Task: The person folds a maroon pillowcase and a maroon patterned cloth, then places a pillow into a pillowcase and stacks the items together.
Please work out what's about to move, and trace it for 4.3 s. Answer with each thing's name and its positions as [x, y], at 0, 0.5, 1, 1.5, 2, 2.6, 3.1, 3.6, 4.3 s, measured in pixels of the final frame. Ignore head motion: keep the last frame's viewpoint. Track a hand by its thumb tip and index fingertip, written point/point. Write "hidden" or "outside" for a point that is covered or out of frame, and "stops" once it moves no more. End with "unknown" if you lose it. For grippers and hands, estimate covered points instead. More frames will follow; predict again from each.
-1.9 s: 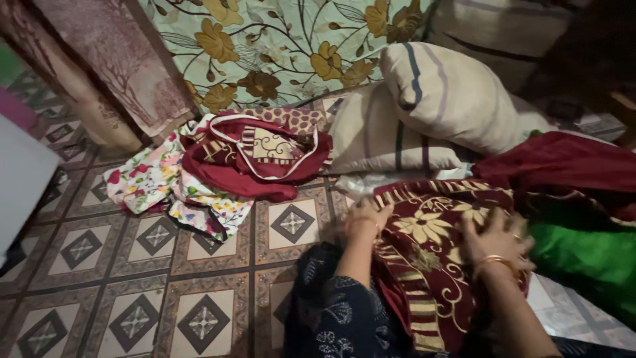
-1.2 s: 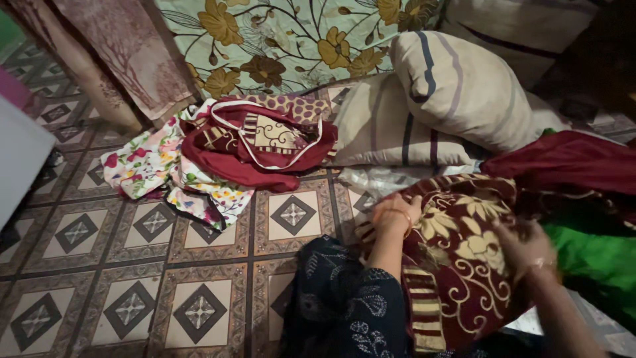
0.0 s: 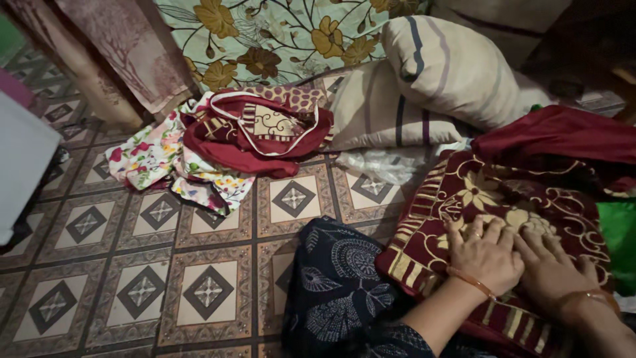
maroon cushion with gold floral cover: [494, 244] [496, 242] [496, 246] [489, 244] [490, 242] [466, 230] [467, 239] [478, 239] [480, 243]
left hand: [511, 253]/[506, 224] [493, 242]/[502, 218] [501, 260]/[501, 243] [511, 248]/[510, 211] [459, 200]/[424, 187] [424, 165]/[409, 156] [494, 232]/[471, 211] [483, 255]/[481, 230] [485, 256]/[486, 228]
right hand: [517, 270]/[514, 235] [487, 338]/[498, 269] [510, 338]/[481, 313] [531, 247]/[532, 250] [509, 193]/[535, 195] [484, 181]/[504, 170] [474, 252]/[473, 209] [472, 338]/[478, 265] [485, 310]/[465, 273]

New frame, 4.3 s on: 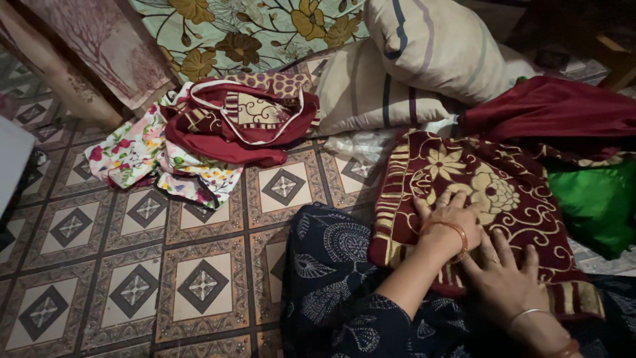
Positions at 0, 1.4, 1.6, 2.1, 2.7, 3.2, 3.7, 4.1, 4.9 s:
maroon cushion with gold floral cover: [475, 217] [496, 180] [498, 184] [500, 166] [495, 172] [478, 171] [475, 174] [467, 169] [476, 169]
left hand: [480, 229]/[481, 202] [478, 151]/[474, 136] [464, 158]/[465, 160] [481, 163]/[485, 150] [456, 173]/[484, 172] [379, 172]/[395, 147] [412, 172]/[404, 167] [407, 177]/[406, 170] [373, 162]/[356, 147]
right hand: [480, 282]/[460, 247] [504, 184]/[497, 159] [480, 218]/[483, 204] [552, 164]/[522, 152] [564, 198]/[536, 178] [556, 184]/[534, 168] [514, 183]/[511, 169] [479, 180]/[475, 173] [503, 175]/[500, 164]

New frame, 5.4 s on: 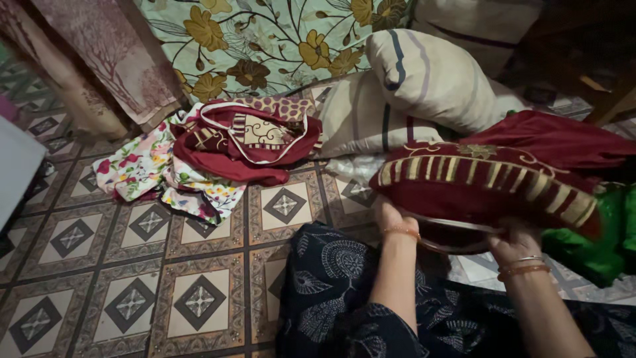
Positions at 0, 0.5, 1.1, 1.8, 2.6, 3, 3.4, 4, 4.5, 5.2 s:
maroon cushion with gold floral cover: [482, 187] [469, 212] [450, 223] [452, 211] [450, 221] stops
left hand: [383, 189]/[386, 179] [374, 212]/[385, 205] [426, 180]/[403, 156] [405, 188]/[367, 187] [449, 209]/[439, 181] [444, 216]/[444, 190] [439, 203]/[418, 176] [446, 217]/[447, 188] [444, 226]/[424, 188] [442, 223]/[428, 190]
right hand: [509, 210]/[511, 197] [544, 212]/[537, 203] [421, 234]/[435, 208] [499, 185]/[523, 170] [473, 221]/[489, 195] [448, 230]/[452, 202] [473, 219]/[496, 199] [447, 235]/[466, 205] [451, 235]/[454, 208] [446, 222]/[449, 198]

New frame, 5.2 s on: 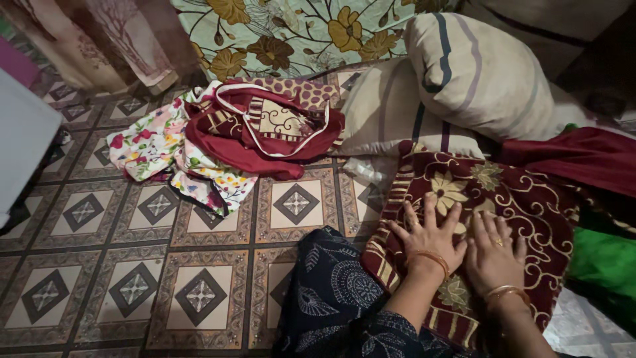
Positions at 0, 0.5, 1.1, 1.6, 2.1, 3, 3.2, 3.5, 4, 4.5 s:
maroon cushion with gold floral cover: [472, 242] [472, 242] [472, 242] [472, 242] [472, 242] [472, 242] [472, 240] [471, 232] [458, 221] [291, 215]
left hand: [468, 243]/[456, 203] [474, 241]/[453, 201] [468, 238]/[438, 195] [468, 239]/[460, 206] [467, 244]/[458, 206] [471, 243]/[444, 202] [461, 235]/[442, 200] [449, 217]/[443, 197] [429, 166]/[428, 167] [267, 183]/[248, 178]
right hand: [470, 240]/[478, 213] [501, 247]/[535, 229] [489, 252]/[530, 233] [485, 244]/[507, 219] [473, 208]/[500, 183] [478, 267]/[513, 240] [484, 258]/[509, 240] [495, 241]/[507, 230] [494, 204]/[506, 201] [311, 170]/[310, 152]

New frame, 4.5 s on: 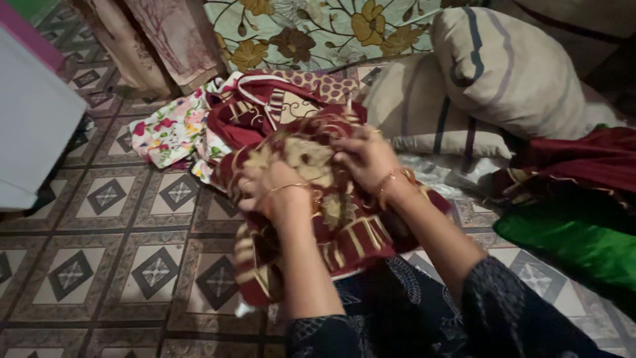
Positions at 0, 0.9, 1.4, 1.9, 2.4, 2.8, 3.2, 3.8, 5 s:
maroon cushion with gold floral cover: [318, 204] [300, 203] stops
beige striped pillow: [507, 73] [507, 73] [514, 70] [501, 87] [501, 102] [499, 107] [495, 121] [504, 137] [479, 187]
left hand: [297, 171]/[278, 166] [545, 91]/[566, 56] [514, 93]/[511, 94] [496, 125]/[493, 130] [483, 128]/[457, 94] [477, 112]/[470, 82] [483, 134]/[469, 84] [480, 92]/[460, 67] [485, 151]/[486, 131]
right hand: [339, 161]/[339, 143] [539, 145]/[576, 103] [507, 126]/[516, 92] [517, 131]/[501, 119] [501, 146]/[492, 140] [522, 100]/[559, 90] [557, 100]/[565, 110] [571, 64]/[578, 78] [488, 151]/[490, 127]

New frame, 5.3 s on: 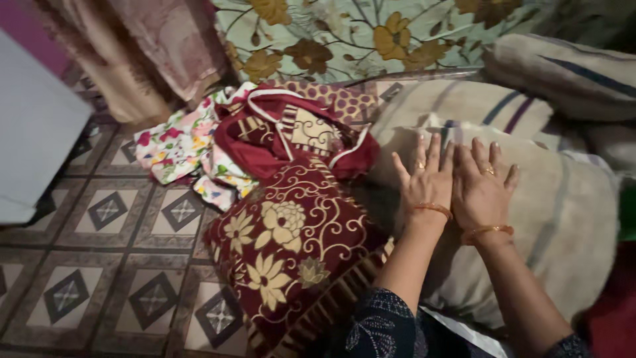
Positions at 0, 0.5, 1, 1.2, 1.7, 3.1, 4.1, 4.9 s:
maroon pillowcase with white zipper: [303, 133] [303, 133] [303, 133] [305, 131] [314, 127] [465, 190] [528, 224] [503, 220]
left hand: [445, 172]/[450, 142] [367, 161]/[367, 129] [350, 161]/[346, 139] [349, 169]/[348, 167] [357, 116]/[358, 126] [560, 223]/[557, 209] outside [599, 262]/[590, 249]
right hand: [458, 170]/[462, 146] [380, 157]/[376, 134] [360, 166]/[355, 143] [356, 169]/[351, 151] [371, 129]/[368, 123] [576, 214]/[589, 191] outside [582, 237]/[580, 225]

